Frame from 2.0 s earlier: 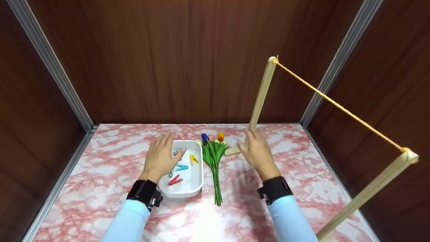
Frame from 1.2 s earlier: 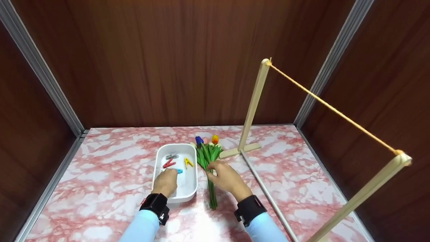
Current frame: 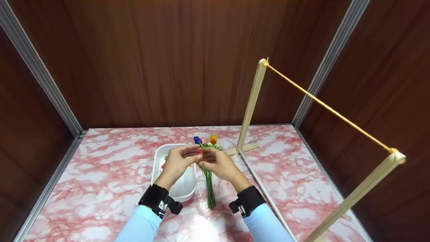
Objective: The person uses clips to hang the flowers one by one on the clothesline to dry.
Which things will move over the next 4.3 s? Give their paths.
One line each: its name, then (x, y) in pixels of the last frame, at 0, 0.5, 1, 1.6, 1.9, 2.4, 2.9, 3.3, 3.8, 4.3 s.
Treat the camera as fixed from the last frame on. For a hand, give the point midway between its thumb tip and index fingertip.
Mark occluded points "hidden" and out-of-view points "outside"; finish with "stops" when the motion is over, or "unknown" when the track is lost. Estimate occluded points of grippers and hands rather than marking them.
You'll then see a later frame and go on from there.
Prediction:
red clothespin: (200, 153) (204, 153) (204, 155) (206, 155) (209, 154) (215, 154) (223, 157) (226, 160) (229, 157) (239, 137)
blue tulip: (200, 145) (200, 145) (200, 145) (200, 145) (200, 145) (200, 145) (200, 145) (200, 145) (205, 147) (214, 129)
left hand: (204, 149) (205, 149) (209, 155) (212, 155) (214, 154) (207, 166) (216, 182) (217, 178) (217, 160) (216, 124)
right hand: (202, 153) (205, 149) (207, 147) (209, 147) (211, 144) (217, 141) (226, 145) (229, 149) (233, 146) (245, 127)

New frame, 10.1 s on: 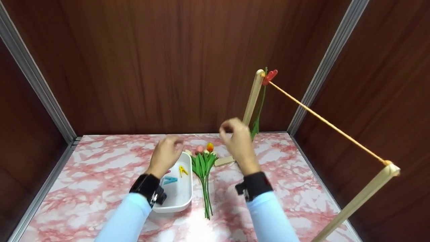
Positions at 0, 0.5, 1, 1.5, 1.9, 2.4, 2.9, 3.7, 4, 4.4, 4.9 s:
left hand: (186, 142) (170, 173) (172, 171) (171, 174) (170, 176) (174, 170) (195, 153) (209, 161) (208, 166) (214, 168) (217, 169)
right hand: (225, 126) (217, 153) (219, 160) (220, 165) (218, 171) (221, 172) (215, 167) (208, 161) (209, 162) (212, 159) (214, 162)

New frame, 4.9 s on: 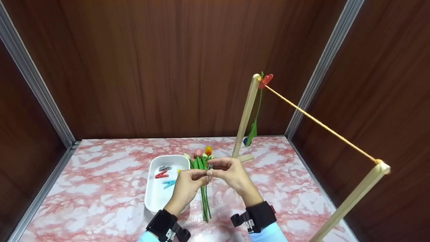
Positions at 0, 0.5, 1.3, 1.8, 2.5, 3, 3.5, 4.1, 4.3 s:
gray clothespin: (210, 168) (216, 169) (225, 174) (227, 173) (233, 168) (235, 162) (241, 150) (271, 96) (280, 81)
white tulip: (204, 162) (204, 162) (208, 166) (207, 166) (211, 162) (213, 177) (209, 186) (250, 125) (261, 109)
left hand: (215, 172) (207, 184) (212, 200) (211, 181) (205, 144) (214, 140) (223, 142) (250, 121) (264, 111)
right hand: (212, 165) (220, 158) (230, 164) (233, 163) (239, 159) (242, 153) (248, 141) (282, 84) (293, 66)

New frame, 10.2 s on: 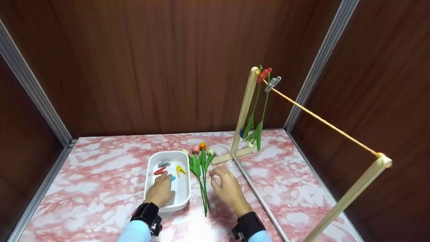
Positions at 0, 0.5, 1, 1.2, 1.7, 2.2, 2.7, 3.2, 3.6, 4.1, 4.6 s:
light blue clothespin: (173, 178) (171, 183) (175, 183) (175, 184) (181, 182) (195, 180) (204, 178) (201, 177) (200, 179) (202, 179) (204, 180)
left hand: (175, 182) (175, 184) (173, 185) (173, 185) (182, 179) (199, 175) (202, 176) (205, 181) (205, 181) stops
right hand: (215, 175) (218, 175) (219, 177) (220, 178) (212, 181) (199, 177) (205, 171) stops

